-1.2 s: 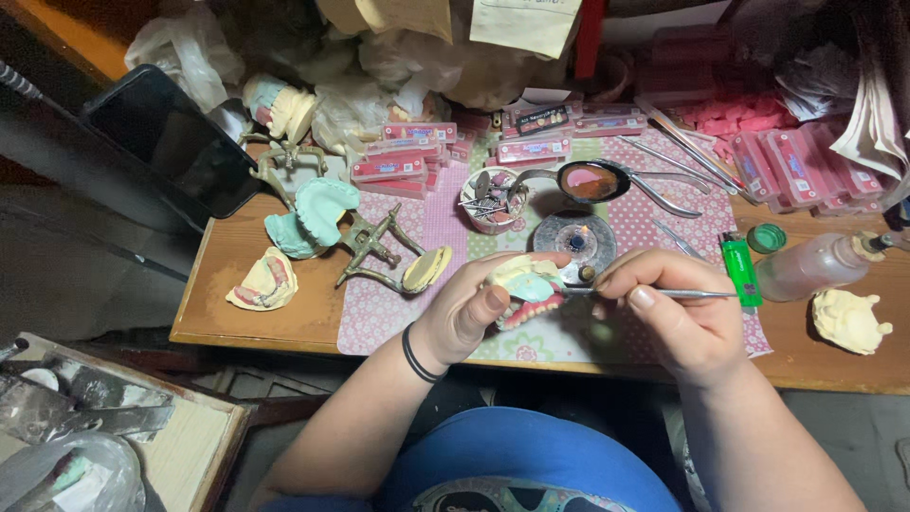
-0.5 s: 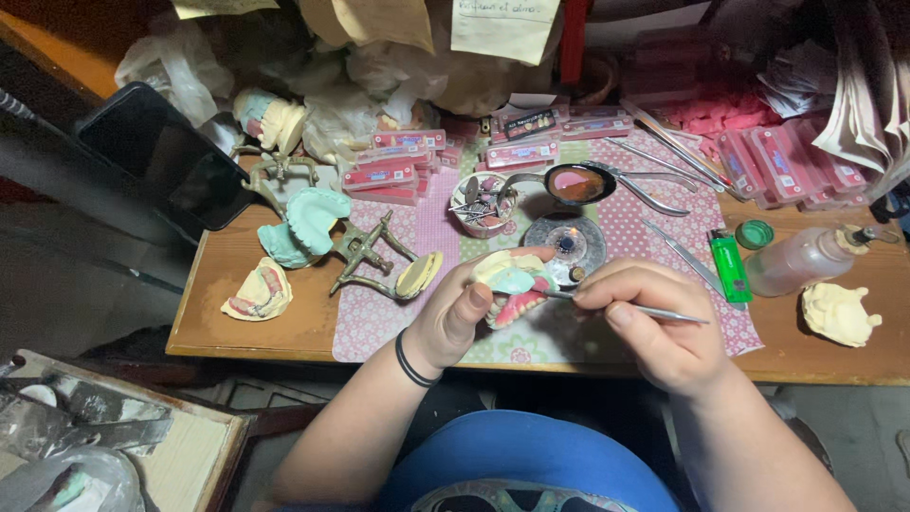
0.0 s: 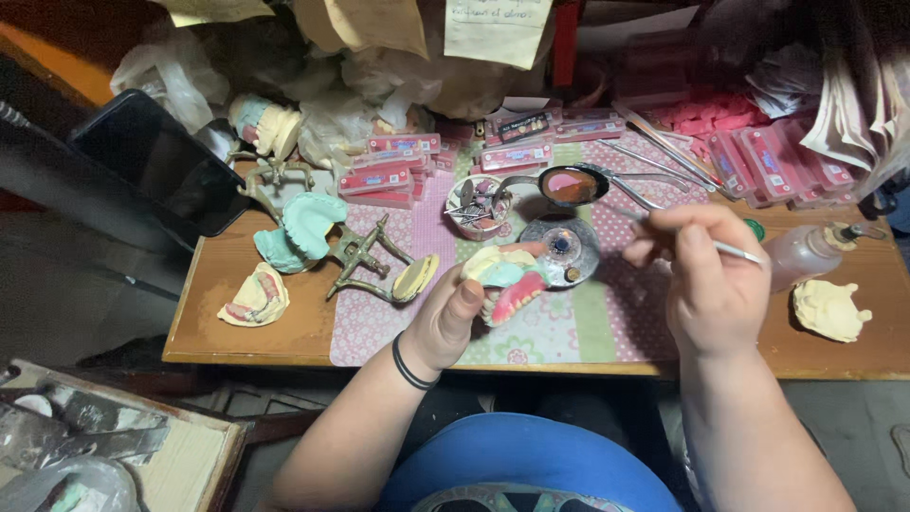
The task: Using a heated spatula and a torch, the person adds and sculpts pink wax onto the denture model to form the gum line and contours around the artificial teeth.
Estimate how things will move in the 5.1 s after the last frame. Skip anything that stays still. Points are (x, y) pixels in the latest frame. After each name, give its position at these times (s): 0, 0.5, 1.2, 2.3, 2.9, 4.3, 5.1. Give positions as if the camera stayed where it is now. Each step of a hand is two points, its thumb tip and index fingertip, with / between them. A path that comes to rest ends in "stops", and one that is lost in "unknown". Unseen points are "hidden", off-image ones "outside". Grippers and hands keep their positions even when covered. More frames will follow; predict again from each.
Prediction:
denture model with pink wax gums and teeth: (503, 283) (498, 266) (493, 260) (502, 269) stops
metal wax spatula: (685, 235) (658, 235) (650, 268) (645, 280) (645, 280) (645, 280) hidden
left hand: (471, 282)/(532, 243) (446, 256)/(521, 227) (515, 306)/(512, 235) (525, 320)/(495, 211) (526, 319)/(499, 211) (523, 321)/(491, 207) (524, 307)/(492, 208)
right hand: (689, 228)/(656, 220) (657, 230)/(636, 219) (642, 308)/(644, 259) (659, 211)/(660, 182) (681, 173)/(682, 159) (656, 201)/(621, 189) (647, 275)/(638, 253)

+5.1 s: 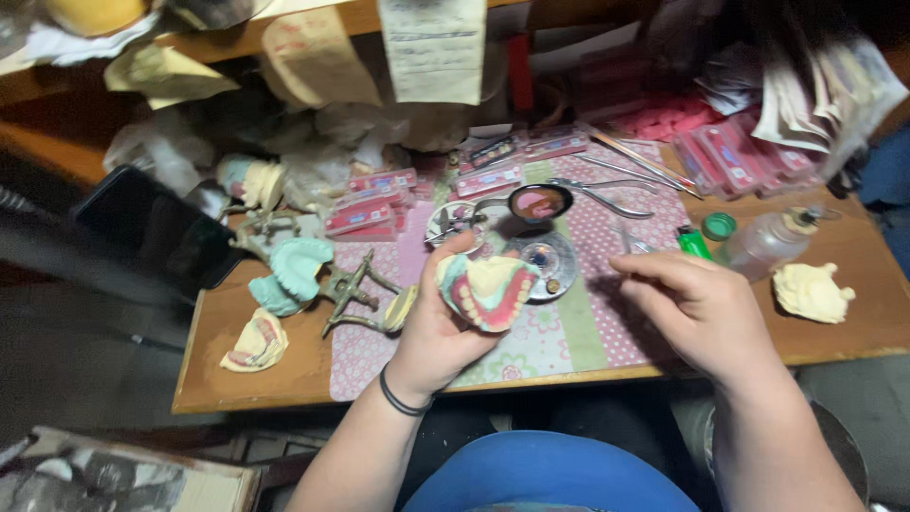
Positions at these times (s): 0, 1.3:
denture model with pink wax gums and teeth: (488, 289) (493, 317)
left hand: (510, 329)/(469, 237) (510, 343)/(464, 284)
right hand: (628, 285)/(616, 265) (632, 250)/(603, 253)

